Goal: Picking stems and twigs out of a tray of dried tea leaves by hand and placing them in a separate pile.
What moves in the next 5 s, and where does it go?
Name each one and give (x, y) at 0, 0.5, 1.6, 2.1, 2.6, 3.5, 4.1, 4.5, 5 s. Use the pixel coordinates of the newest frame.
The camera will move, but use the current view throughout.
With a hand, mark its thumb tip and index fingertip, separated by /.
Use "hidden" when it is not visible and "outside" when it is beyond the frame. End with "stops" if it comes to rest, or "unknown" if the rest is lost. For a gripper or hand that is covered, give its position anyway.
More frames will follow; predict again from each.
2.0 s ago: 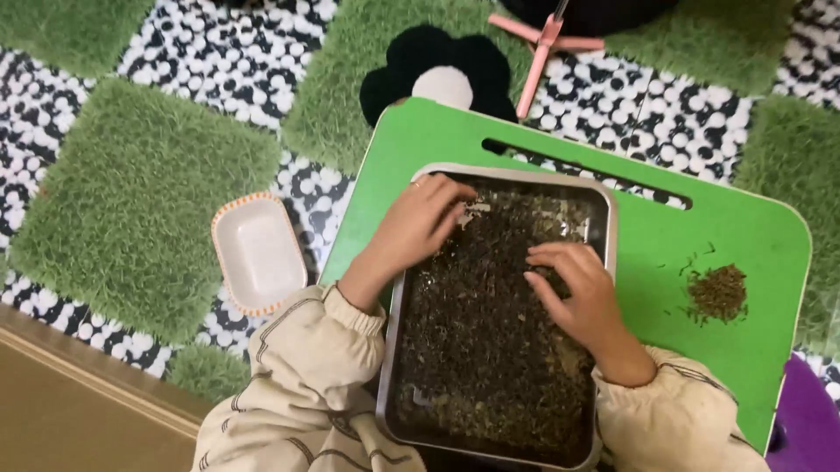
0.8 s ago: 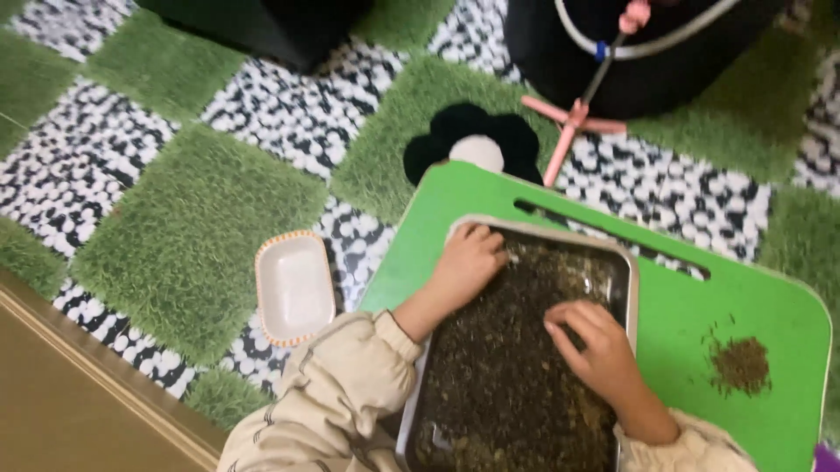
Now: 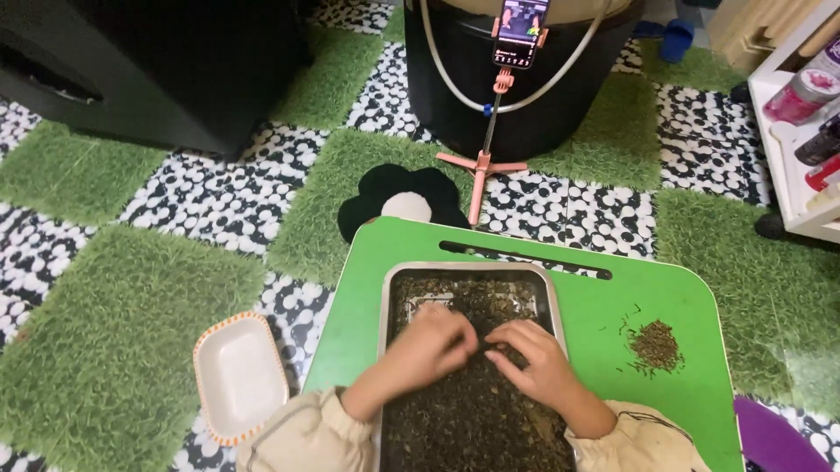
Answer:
right hand: (490, 356)/(491, 344) (490, 360)/(489, 353) (504, 364)/(502, 357) (509, 364)/(507, 353) (502, 361)/(500, 353) (498, 358)/(494, 344) (504, 360)/(500, 352) (507, 351)/(502, 343) (503, 357)/(497, 349)

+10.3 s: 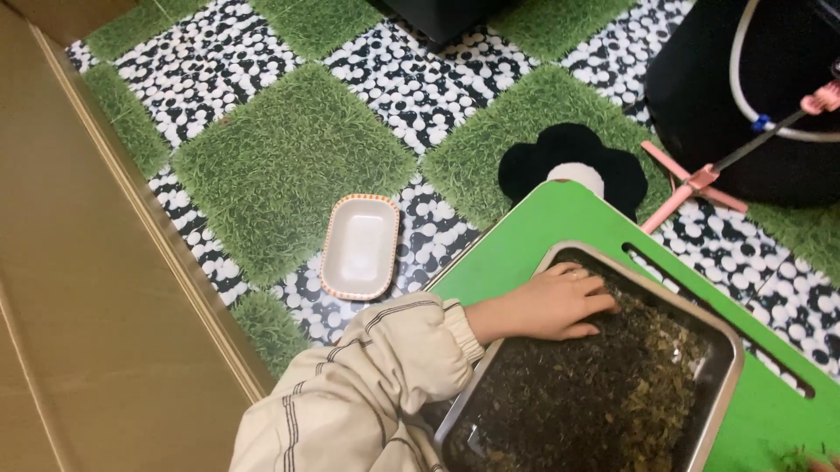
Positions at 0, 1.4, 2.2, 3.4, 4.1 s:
left hand: (593, 330)/(606, 307) (547, 292)/(564, 303) (567, 309)/(582, 311) (570, 316)/(584, 311) (586, 354)/(587, 346)
right hand: outside/(733, 423) (652, 360)/(655, 343) (611, 330)/(619, 328) (601, 332)/(609, 332) (602, 367)/(603, 358)

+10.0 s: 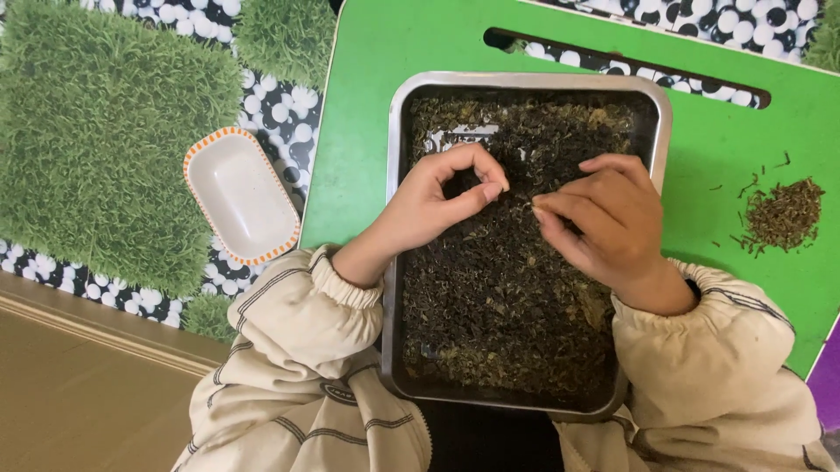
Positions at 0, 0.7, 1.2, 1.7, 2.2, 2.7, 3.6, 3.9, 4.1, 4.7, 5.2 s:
small brown tea stem: (529, 202) (585, 177) (822, 178) hidden hidden hidden hidden hidden hidden hidden hidden
left hand: (496, 190)/(503, 193) (455, 148)/(464, 132) (437, 132)/(441, 97) (436, 127)/(439, 92) (451, 130)/(461, 94) (445, 133)/(449, 98) (466, 151)/(479, 127) (478, 166)/(476, 154) (485, 172)/(475, 171) (481, 171)/(477, 174) (471, 169)/(470, 172)
right hand: (540, 200)/(540, 202) (594, 172)/(605, 180) (827, 193)/outside (835, 201)/(833, 181) (591, 206)/(571, 187) (513, 172)/(485, 150) (497, 180)/(492, 165) (498, 174)/(489, 155) (497, 166)/(493, 150) (497, 173)/(494, 150) (490, 183)/(504, 167)

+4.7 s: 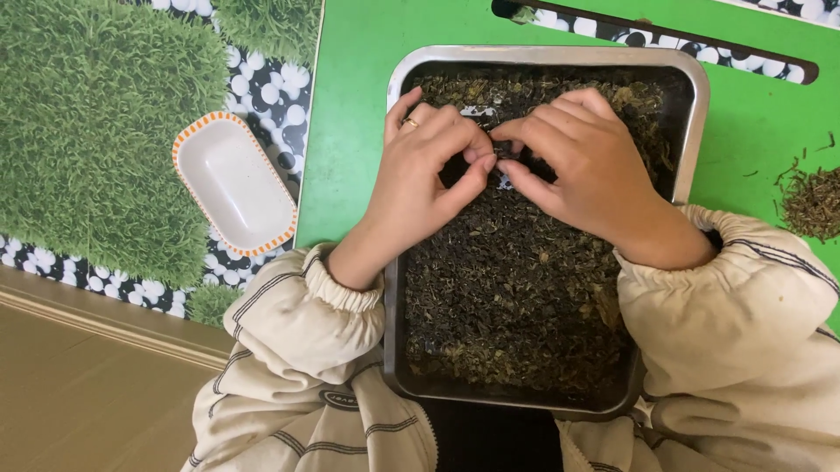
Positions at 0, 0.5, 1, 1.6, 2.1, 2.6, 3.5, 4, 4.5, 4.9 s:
left hand: (486, 158)/(482, 162) (475, 157)/(474, 160) (479, 154)/(484, 147) (499, 170)/(492, 172) (497, 171)/(489, 172) (473, 158)/(481, 150) (447, 118)/(453, 84) (429, 107)/(426, 115) (466, 130)/(478, 119) (459, 131)/(466, 120)
right hand: (505, 159)/(500, 134) (497, 170)/(512, 152) (508, 154)/(519, 156) (511, 165)/(518, 165) (509, 154)/(515, 171) (615, 359)/(610, 373) (820, 399)/(750, 382) unknown

